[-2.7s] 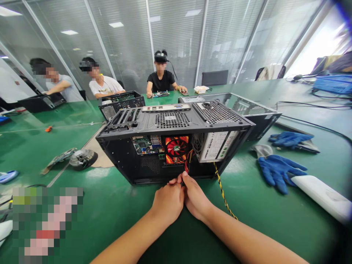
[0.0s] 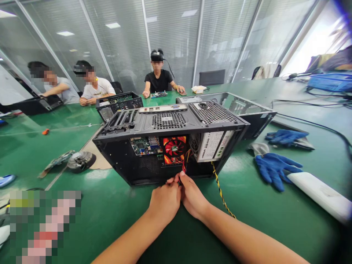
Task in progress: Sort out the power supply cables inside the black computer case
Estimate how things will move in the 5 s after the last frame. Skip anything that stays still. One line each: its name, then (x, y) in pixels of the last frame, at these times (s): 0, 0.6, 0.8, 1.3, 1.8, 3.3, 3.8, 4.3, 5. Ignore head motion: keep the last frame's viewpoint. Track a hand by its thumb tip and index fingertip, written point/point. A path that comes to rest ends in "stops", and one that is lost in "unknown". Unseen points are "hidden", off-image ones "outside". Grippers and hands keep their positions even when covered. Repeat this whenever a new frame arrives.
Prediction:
left hand: (178, 188)/(176, 189) (184, 183)/(179, 194) (183, 184)/(180, 196) (179, 187)/(181, 193) (181, 186)/(182, 199) (185, 185)/(181, 197) (185, 185)/(185, 199) (184, 185)/(184, 199) (183, 187)/(183, 198)

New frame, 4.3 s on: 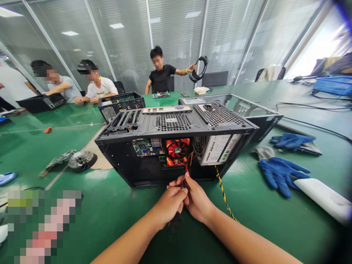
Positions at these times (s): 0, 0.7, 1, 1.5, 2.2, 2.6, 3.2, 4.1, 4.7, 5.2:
left hand: (187, 189)/(187, 203) (185, 190)/(186, 202) (186, 190)/(185, 199) (185, 190)/(184, 201) (186, 186)/(185, 198) (186, 186)/(184, 198) (186, 186)/(185, 198) (187, 189)/(185, 201) (184, 187)/(188, 195) (186, 187)/(185, 201)

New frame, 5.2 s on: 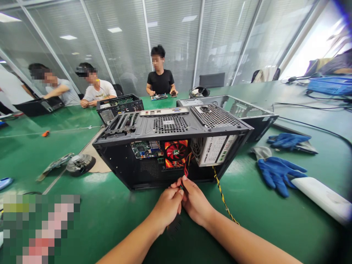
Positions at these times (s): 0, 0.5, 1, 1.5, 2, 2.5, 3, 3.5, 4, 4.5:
left hand: (185, 189)/(184, 203) (181, 189)/(189, 195) (189, 190)/(188, 201) (183, 190)/(188, 194) (189, 191)/(189, 195) (184, 191)/(190, 194) (183, 192)/(190, 197) (186, 192)/(189, 200) (187, 190)/(188, 201) (184, 187)/(182, 200)

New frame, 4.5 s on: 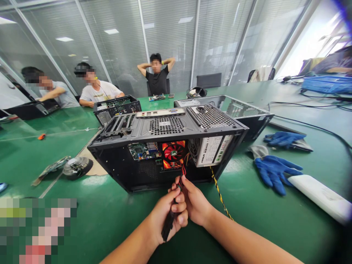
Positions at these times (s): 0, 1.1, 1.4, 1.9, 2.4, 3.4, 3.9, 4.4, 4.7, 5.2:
left hand: (182, 188)/(180, 201) (182, 191)/(183, 201) (181, 192)/(183, 200) (183, 193)/(186, 200) (183, 194)/(189, 200) (184, 194)/(184, 200) (185, 194)/(185, 205) (185, 192)/(186, 201) (184, 190)/(185, 200) (179, 188)/(180, 197)

